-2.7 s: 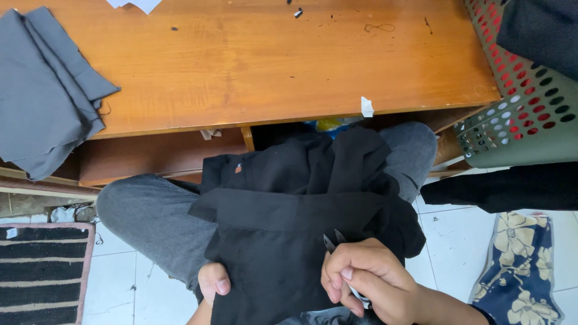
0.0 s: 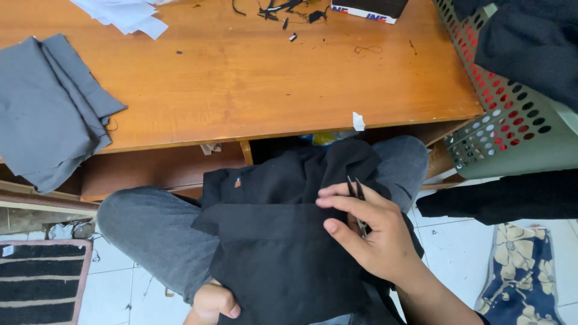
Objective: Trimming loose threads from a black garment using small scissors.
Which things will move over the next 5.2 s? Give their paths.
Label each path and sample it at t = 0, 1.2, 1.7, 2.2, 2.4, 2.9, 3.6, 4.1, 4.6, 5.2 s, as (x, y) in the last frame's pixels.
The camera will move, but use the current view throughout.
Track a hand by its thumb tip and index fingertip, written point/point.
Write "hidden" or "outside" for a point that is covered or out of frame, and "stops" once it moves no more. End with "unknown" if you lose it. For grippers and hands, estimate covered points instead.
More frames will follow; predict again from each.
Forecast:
black garment: (294, 230) (286, 239) (281, 236) (283, 234) (284, 232) (284, 233) stops
small thread scissors: (359, 208) (348, 254) (352, 250) (353, 264) (348, 249) (333, 256) (331, 258) (330, 258) (332, 259) (356, 258)
left hand: (239, 312)/(227, 309) (292, 256)/(288, 286) (293, 255)/(296, 281) (301, 267)/(299, 281) (299, 262)/(301, 279) (297, 258)/(298, 283) (296, 260)/(284, 291) (296, 258)/(283, 291) (297, 259)/(286, 289) (287, 253)/(299, 273)
right hand: (331, 217)/(327, 211) (308, 292)/(308, 261) (316, 260)/(311, 260) (352, 277)/(330, 246) (339, 262)/(324, 239) (324, 264)/(309, 251) (316, 264)/(306, 254) (316, 264)/(306, 255) (317, 263)/(310, 260) (328, 241)/(328, 243)

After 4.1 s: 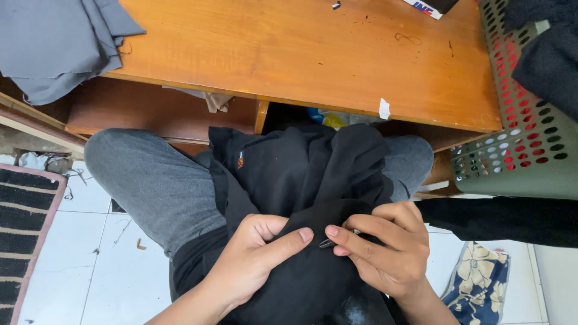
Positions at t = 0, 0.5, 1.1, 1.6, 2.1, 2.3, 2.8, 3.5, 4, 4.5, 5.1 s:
black garment: (302, 205) (303, 205) (302, 206) (310, 205) (319, 204) (318, 201) (306, 189) (310, 186) (307, 188) (304, 188) (302, 187)
small thread scissors: (352, 236) (353, 237) (379, 241) (387, 232) (413, 238) (423, 238) (399, 235) (419, 258) (381, 257) (364, 260) (420, 238)
left hand: (311, 230)/(294, 260) (312, 231)/(297, 259) (303, 223)/(312, 245) (285, 225)/(296, 237) (261, 235)/(269, 239) (254, 232)/(267, 239) (217, 194)/(231, 179) (260, 229)/(250, 167) (263, 227)/(254, 170) (268, 229)/(257, 170) (258, 226)/(253, 166)
right hand: (336, 239)/(328, 228) (336, 239)/(329, 234) (353, 218)/(350, 221) (361, 218)/(350, 213) (354, 230)/(403, 245) (363, 227)/(407, 245) (349, 226)/(392, 241) (383, 217)/(406, 250) (357, 212)/(380, 244) (325, 217)/(364, 247) (382, 213)/(401, 238)

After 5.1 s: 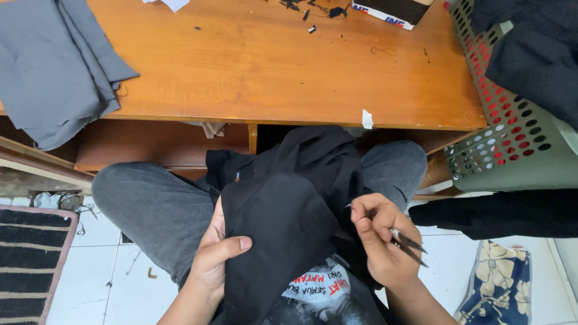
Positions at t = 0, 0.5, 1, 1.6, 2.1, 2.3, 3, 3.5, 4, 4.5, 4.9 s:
small thread scissors: (399, 240) (374, 254) (355, 225) (337, 224) (364, 222) (354, 214) (332, 235) stops
left hand: (250, 243)/(242, 187) (249, 241)/(242, 185) (239, 238)/(245, 180) (242, 243)/(247, 189) (241, 240)/(246, 185) (244, 242)/(249, 188) stops
right hand: (362, 219)/(382, 242) (337, 231)/(371, 253) (354, 233)/(348, 212) (334, 227)/(334, 220) (372, 226)/(350, 220) (336, 238)/(335, 218) (318, 241)/(318, 216) stops

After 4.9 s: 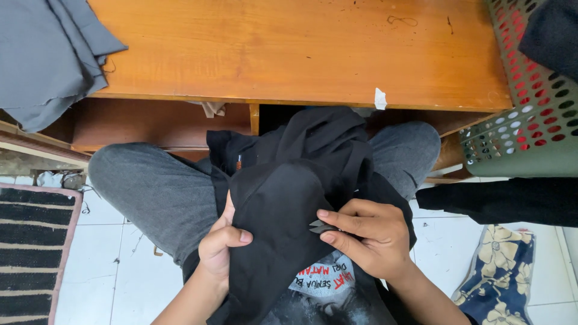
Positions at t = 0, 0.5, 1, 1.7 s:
small thread scissors: (336, 228) (347, 225) (394, 176) (387, 196)
left hand: (247, 237)/(250, 176) (248, 239)/(252, 178) (259, 244)/(261, 181) (268, 243)/(272, 183)
right hand: (323, 233)/(322, 212) (334, 228)/(331, 212) (364, 162)/(385, 183) (339, 191)/(377, 207)

